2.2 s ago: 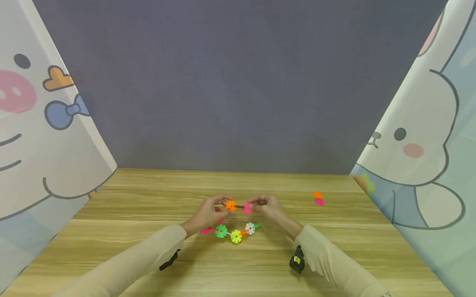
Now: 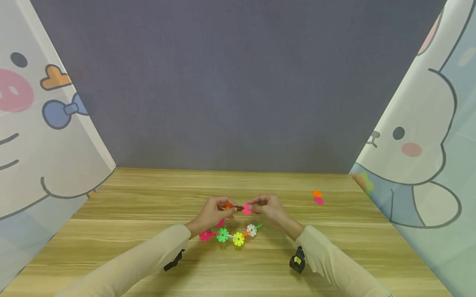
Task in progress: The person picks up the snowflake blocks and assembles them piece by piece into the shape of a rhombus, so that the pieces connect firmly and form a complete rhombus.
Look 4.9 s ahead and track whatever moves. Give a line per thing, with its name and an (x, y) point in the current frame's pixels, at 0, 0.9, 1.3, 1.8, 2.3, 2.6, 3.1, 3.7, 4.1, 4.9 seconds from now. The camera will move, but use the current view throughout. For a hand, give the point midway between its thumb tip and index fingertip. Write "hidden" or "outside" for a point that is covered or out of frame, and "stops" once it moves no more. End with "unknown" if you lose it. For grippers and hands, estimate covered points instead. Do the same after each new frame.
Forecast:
pink snowflake block: (319, 200) (319, 200) (319, 200) (319, 200) (319, 200) (319, 200) (319, 200) (317, 200) (319, 199) (304, 198)
right hand: (248, 210) (247, 212) (247, 210) (269, 205) (301, 200) (313, 201) (320, 203) (321, 205) (325, 203) (307, 199)

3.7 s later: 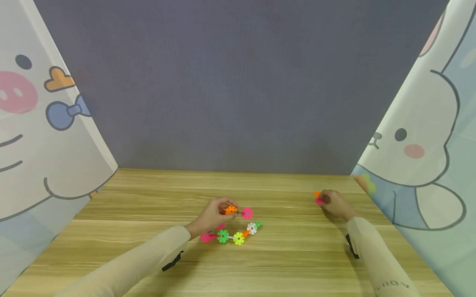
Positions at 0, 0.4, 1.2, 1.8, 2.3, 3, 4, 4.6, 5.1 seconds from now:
pink snowflake block: (319, 201) (321, 201) (306, 199) (276, 209) (261, 211) (256, 213) stops
right hand: (323, 206) (326, 204) (309, 200) (278, 211) (263, 215) (259, 217) (256, 216) (256, 216) (268, 212)

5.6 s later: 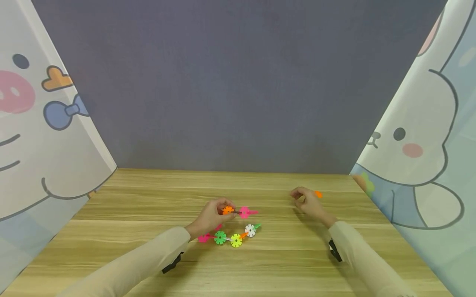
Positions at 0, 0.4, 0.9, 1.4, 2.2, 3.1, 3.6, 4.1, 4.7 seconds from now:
orange snowflake block: (318, 194) (318, 194) (318, 193) (318, 194) (320, 195) (314, 195) (295, 204) (276, 211) (264, 212)
right hand: (295, 202) (311, 199) (318, 197) (319, 197) (320, 198) (316, 196) (296, 205) (275, 211) (263, 213)

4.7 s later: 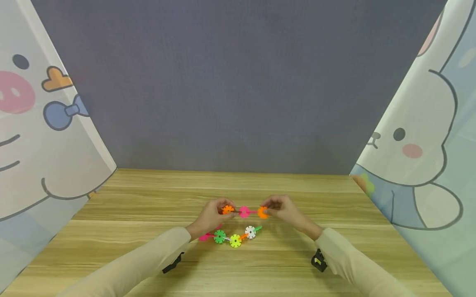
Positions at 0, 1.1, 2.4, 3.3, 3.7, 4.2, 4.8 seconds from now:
orange snowflake block: (263, 212) (260, 211) (256, 211) (254, 210) stops
right hand: (263, 213) (259, 212) (256, 211) (254, 210) (255, 212) (257, 222) (254, 225)

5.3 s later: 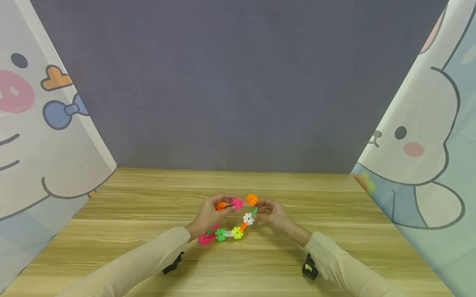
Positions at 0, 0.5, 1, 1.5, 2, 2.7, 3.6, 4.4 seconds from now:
multicolored snowflake block chain: (230, 223) (230, 220) (230, 220) (230, 219) (231, 219) (231, 221) (230, 218) (230, 211)
pink snowflake block: (237, 204) (236, 200) (238, 200) (238, 200) (238, 200) (239, 202) (236, 199) (233, 191)
pink snowflake block: (245, 201) (244, 197) (245, 197) (245, 198) (246, 197) (246, 199) (244, 196) (240, 187)
orange snowflake block: (252, 199) (251, 194) (252, 194) (253, 195) (253, 194) (253, 196) (251, 193) (246, 182)
left hand: (235, 207) (234, 204) (236, 204) (236, 204) (236, 204) (236, 205) (235, 203) (231, 194)
right hand: (254, 214) (251, 208) (249, 205) (249, 204) (248, 200) (246, 204) (247, 200) (242, 206)

